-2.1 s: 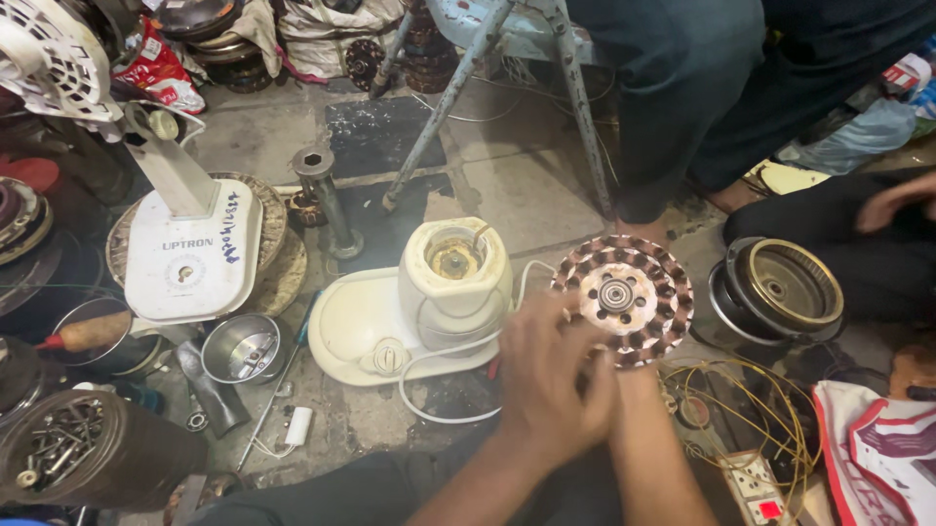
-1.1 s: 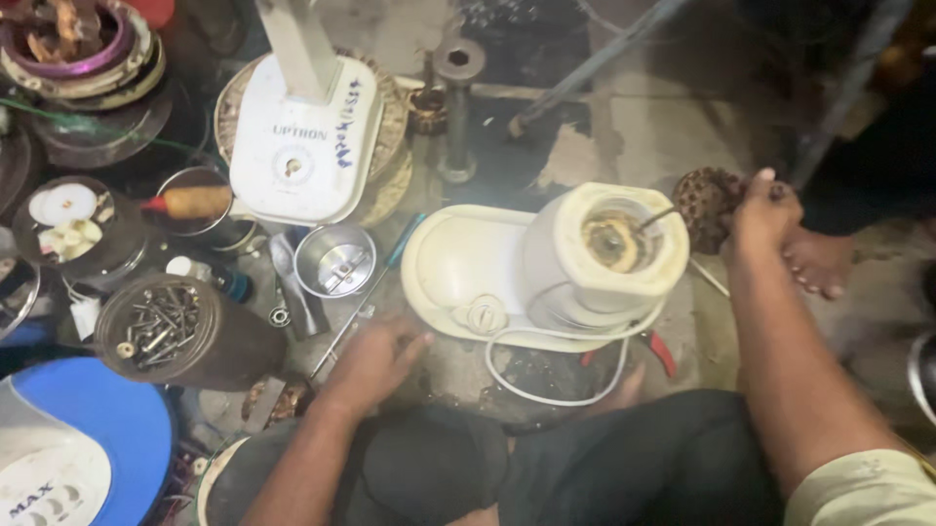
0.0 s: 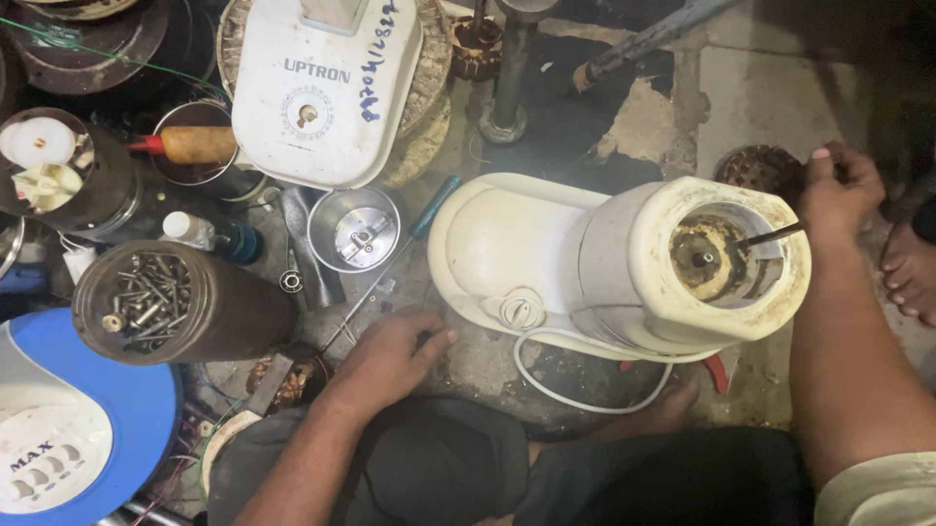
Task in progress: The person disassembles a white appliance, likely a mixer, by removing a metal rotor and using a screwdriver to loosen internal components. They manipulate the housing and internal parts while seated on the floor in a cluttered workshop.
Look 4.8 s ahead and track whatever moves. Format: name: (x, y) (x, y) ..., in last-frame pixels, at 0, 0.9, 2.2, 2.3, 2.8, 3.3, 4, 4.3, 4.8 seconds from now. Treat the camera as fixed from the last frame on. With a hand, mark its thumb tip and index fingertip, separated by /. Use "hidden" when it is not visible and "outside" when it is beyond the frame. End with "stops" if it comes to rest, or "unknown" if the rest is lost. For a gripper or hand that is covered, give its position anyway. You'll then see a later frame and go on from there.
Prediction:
left hand: (451, 338)/(439, 338) (442, 333)/(434, 323) (374, 318)/(376, 293) (343, 310)/(342, 286) (416, 315)/(421, 292) (340, 301)/(343, 283) (369, 288)/(375, 284) (384, 297)/(389, 292) (412, 310)/(411, 302)
right hand: (823, 157)/(829, 152) outside (821, 410)/(821, 388) (799, 407)/(798, 384) (813, 472)/(822, 448) (904, 489)/(919, 471) (579, 411)/(580, 381) (436, 362)/(434, 324) (472, 327)/(465, 321)

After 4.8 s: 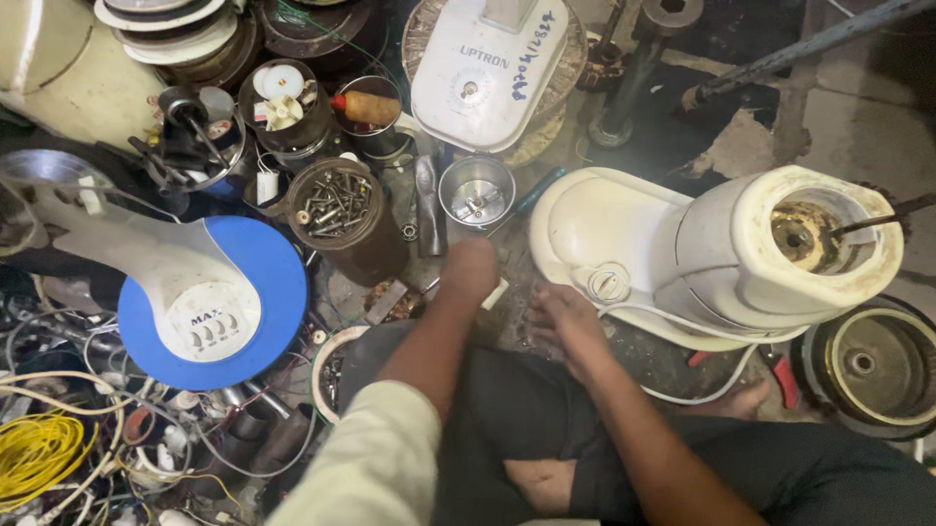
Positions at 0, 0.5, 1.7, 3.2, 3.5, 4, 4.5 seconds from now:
small white capacitor: (496, 294) (488, 289) (804, 353) (894, 360) stops
left hand: (495, 274)/(494, 269) (426, 185)/(424, 181) (657, 378)/(676, 323) (466, 282)/(469, 276) (465, 252)/(465, 255) (518, 253)/(520, 256) (471, 261)/(468, 261)
right hand: (547, 295)/(540, 291) (504, 271)/(500, 266) (808, 339)/(786, 342) outside (651, 362)/(652, 349) (640, 377)/(641, 360) (644, 387)/(647, 375)

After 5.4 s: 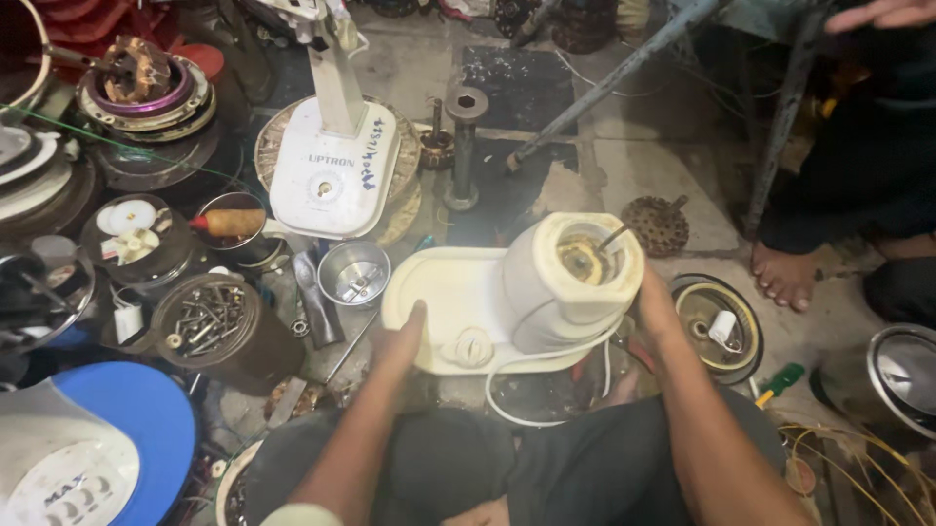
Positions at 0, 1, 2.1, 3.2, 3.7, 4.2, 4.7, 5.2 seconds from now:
cream mixer base: (512, 304) (540, 303) (540, 303) (469, 308) (501, 304) (509, 303) (504, 311) (496, 295)
dark brown cloth: hidden outside outside (546, 302) (583, 311) (613, 306) (640, 414) (622, 428)
left hand: (420, 301)/(398, 316) (558, 455)/(554, 404) (554, 473)/(558, 424) (507, 282)/(504, 217) (506, 272)/(505, 213) (516, 286)/(510, 216) (553, 323)/(499, 220) (599, 396)/(593, 379)
right hand: (636, 249)/(607, 245) outside (717, 499)/(710, 478) (557, 259)/(558, 237) (589, 266)/(555, 248) (589, 267)/(563, 252) (747, 369)/(742, 357) (670, 401)/(662, 374)

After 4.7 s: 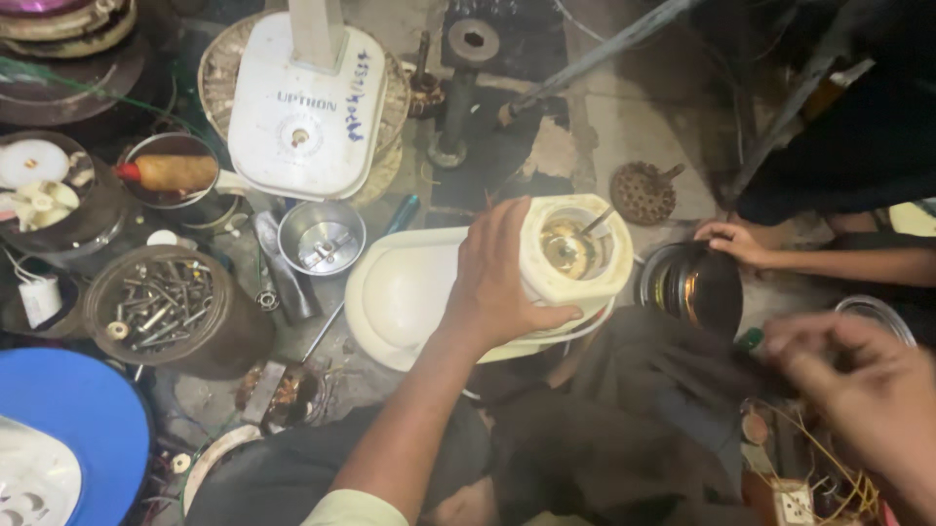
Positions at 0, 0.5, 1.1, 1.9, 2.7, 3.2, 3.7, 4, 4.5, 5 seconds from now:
cream mixer base: (490, 288) (479, 269) (479, 269) (476, 280) (478, 286) (486, 284) stops
dark brown cloth: (651, 402) (617, 408) (532, 447) stops
yellow-handled screwdriver: hidden hidden hidden (750, 229) (609, 198) (647, 177) (625, 182) (621, 187) (624, 182) (618, 189)
left hand: (574, 313)/(524, 197) (619, 388)/(612, 370) (531, 480)/(531, 461) (583, 298)/(549, 192) (579, 299)/(544, 192) (579, 297)/(542, 190) stops
right hand: (766, 360)/(756, 346) (690, 393)/(680, 363) (710, 376)/(711, 377) (726, 238)/(740, 222) (594, 217)/(602, 196) (652, 160)/(660, 154) (628, 169)/(616, 181) (630, 168)/(621, 181) (639, 158)/(625, 165) (632, 161)/(623, 168)

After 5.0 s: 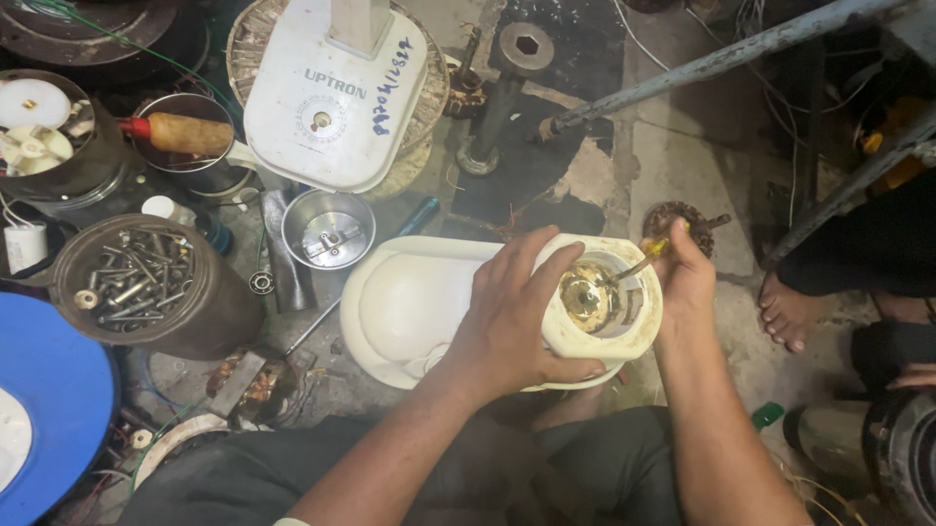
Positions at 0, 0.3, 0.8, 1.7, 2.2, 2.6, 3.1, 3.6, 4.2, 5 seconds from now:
cream mixer base: (494, 311) (497, 310) (494, 323) (522, 354) (514, 359) stops
yellow-handled screwdriver: (658, 247) (662, 249) (732, 267) (786, 368) (688, 333) (722, 337) (739, 346) (661, 319) (774, 324) (748, 341)
left hand: (594, 371)/(573, 247) (593, 373)/(573, 245) (587, 405)/(579, 279) (619, 495)/(625, 360) (618, 494)/(620, 362) (604, 494)/(611, 363) (601, 491)/(602, 360) (596, 491)/(599, 366) (599, 485)/(598, 351) (600, 504)/(612, 380)
right hand: (681, 221)/(668, 226) (689, 223)/(675, 228) (797, 247)/(769, 239) (792, 362)/(814, 343) (710, 317)/(700, 309) (762, 318)/(737, 314) (749, 337)/(756, 325) (688, 299)/(669, 306) (808, 319)/(786, 297) (771, 315)/(742, 319)

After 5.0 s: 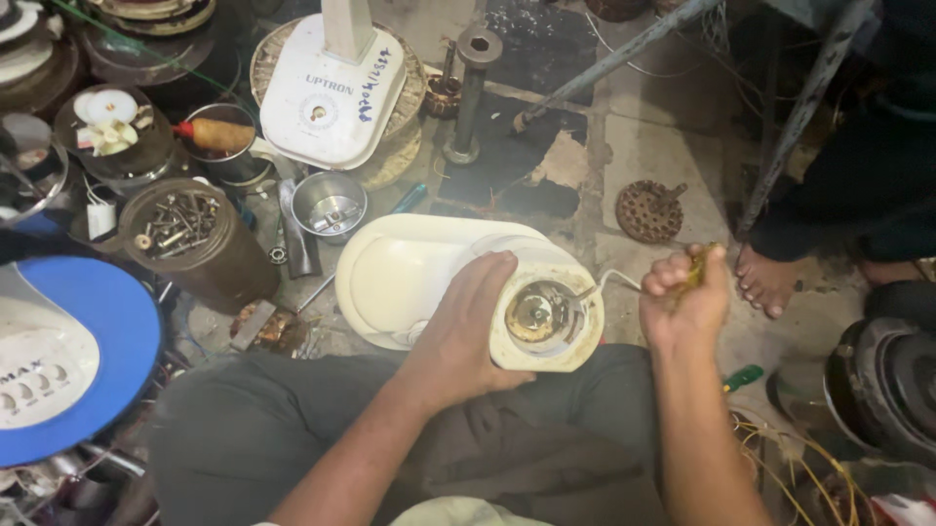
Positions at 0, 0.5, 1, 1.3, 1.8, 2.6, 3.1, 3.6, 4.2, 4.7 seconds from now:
cream mixer base: (471, 292) (471, 296) (470, 295) (468, 289) (453, 288) (474, 293) (463, 293) (483, 286) (506, 276) (486, 275)
yellow-handled screwdriver: (690, 272) (659, 247) (736, 279) (694, 293) (554, 261) (566, 304) (590, 311) (616, 284) (596, 258) (611, 246)
left hand: (525, 380)/(510, 258) (522, 376)/(505, 253) (524, 370)/(502, 250) (523, 342)/(491, 222) (519, 345)/(489, 225) (526, 368)/(500, 249) (521, 369)/(497, 250) (533, 341)/(503, 222) (541, 328)/(509, 211) (530, 324)/(495, 210)
right hand: (708, 246)/(681, 252) (679, 225)/(673, 222) (719, 249)/(720, 255) (697, 263)/(671, 260) (525, 267)/(524, 252) (537, 315)/(536, 300) (557, 301)/(555, 286) (587, 280)/(594, 268) (563, 260)/(565, 252) (605, 236)/(605, 240)

